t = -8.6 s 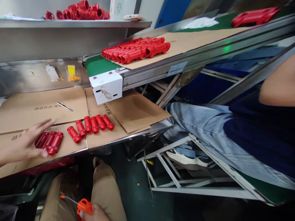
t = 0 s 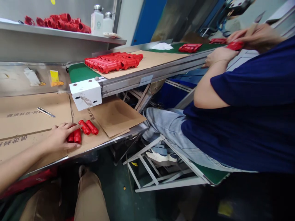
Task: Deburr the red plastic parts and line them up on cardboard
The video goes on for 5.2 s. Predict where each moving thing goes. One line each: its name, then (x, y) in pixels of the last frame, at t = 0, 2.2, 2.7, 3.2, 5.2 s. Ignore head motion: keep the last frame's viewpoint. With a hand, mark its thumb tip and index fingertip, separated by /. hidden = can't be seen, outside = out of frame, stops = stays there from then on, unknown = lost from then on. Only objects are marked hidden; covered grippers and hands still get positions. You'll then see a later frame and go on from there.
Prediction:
bunch of four red plastic parts: (72, 135) (50, 140) (47, 141) (44, 139) hidden
left hand: (77, 142)/(79, 127) (35, 148)/(45, 127) (63, 135)/(51, 134) (60, 138)/(49, 131) unknown

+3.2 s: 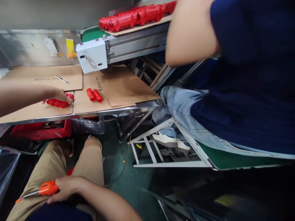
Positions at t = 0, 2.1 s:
orange air blow gun: (47, 189) (20, 164)
right hand: (42, 211)/(55, 195) (8, 172)/(30, 169)

